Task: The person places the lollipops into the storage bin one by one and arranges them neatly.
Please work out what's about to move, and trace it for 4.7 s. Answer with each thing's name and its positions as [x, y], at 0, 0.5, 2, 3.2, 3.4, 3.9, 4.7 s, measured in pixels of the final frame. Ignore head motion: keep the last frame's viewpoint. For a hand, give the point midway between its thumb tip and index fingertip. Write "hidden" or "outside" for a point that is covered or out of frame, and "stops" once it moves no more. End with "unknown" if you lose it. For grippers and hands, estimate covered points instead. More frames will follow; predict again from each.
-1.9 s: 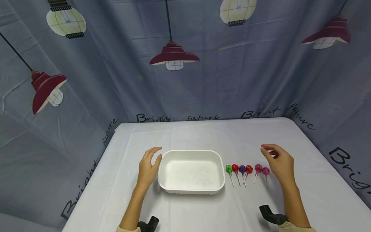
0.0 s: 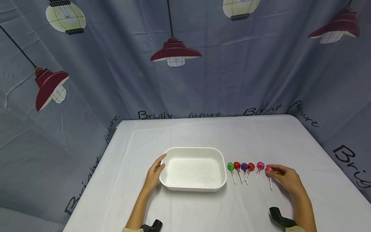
pink lollipop: [270, 173] [271, 174] [240, 148] [193, 152] [187, 153] [176, 157] [171, 167]
right hand: [272, 169] [274, 171] [243, 145] [196, 149] [190, 150] [178, 154] [174, 164]

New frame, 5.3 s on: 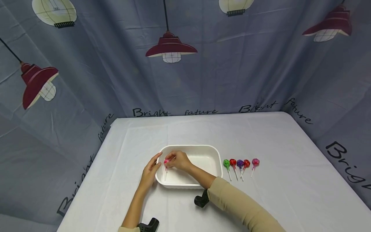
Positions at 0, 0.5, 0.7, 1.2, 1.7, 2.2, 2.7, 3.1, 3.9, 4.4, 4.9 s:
right hand: [170, 163] [170, 162] [171, 161] [174, 158] [179, 156] [198, 146] [233, 140] [252, 143] [264, 152] [262, 155] [259, 158]

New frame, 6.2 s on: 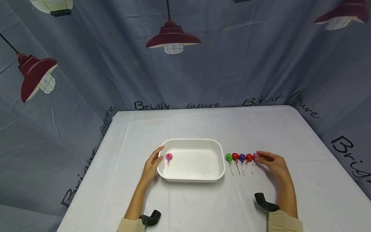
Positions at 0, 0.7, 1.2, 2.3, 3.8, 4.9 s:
pink lollipop: [255, 159] [257, 159] [254, 153] [220, 143] [179, 150] [175, 155]
right hand: [261, 155] [261, 156] [258, 150] [224, 140] [182, 147] [179, 153]

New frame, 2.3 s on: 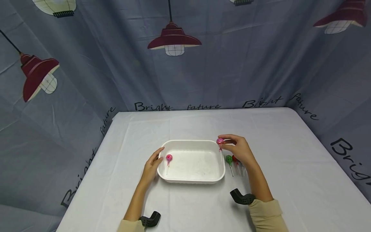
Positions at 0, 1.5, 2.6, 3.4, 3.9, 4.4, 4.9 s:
pink lollipop: [220, 144] [179, 150] [175, 156] [176, 157] stops
right hand: [224, 141] [182, 148] [179, 154] stops

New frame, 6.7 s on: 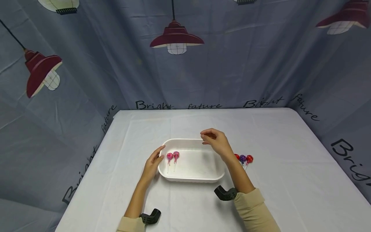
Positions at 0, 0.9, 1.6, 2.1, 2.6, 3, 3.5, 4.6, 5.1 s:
red lollipop: [249, 161] [249, 161] [249, 161] [249, 161] [249, 161] [249, 160] [250, 161] [252, 160] [249, 151]
right hand: [206, 135] [230, 133] [251, 138] [255, 147] [253, 154] [253, 157] [253, 157] [255, 156] [253, 146]

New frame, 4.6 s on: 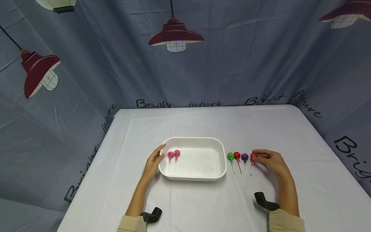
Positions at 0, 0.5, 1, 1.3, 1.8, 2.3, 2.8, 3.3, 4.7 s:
red lollipop: [253, 159] [250, 149] [235, 140] [221, 139] [205, 142] [195, 147] [189, 151] [183, 152] [183, 155]
right hand: [257, 155] [254, 145] [239, 136] [225, 136] [209, 139] [198, 144] [192, 148] [187, 149] [186, 154]

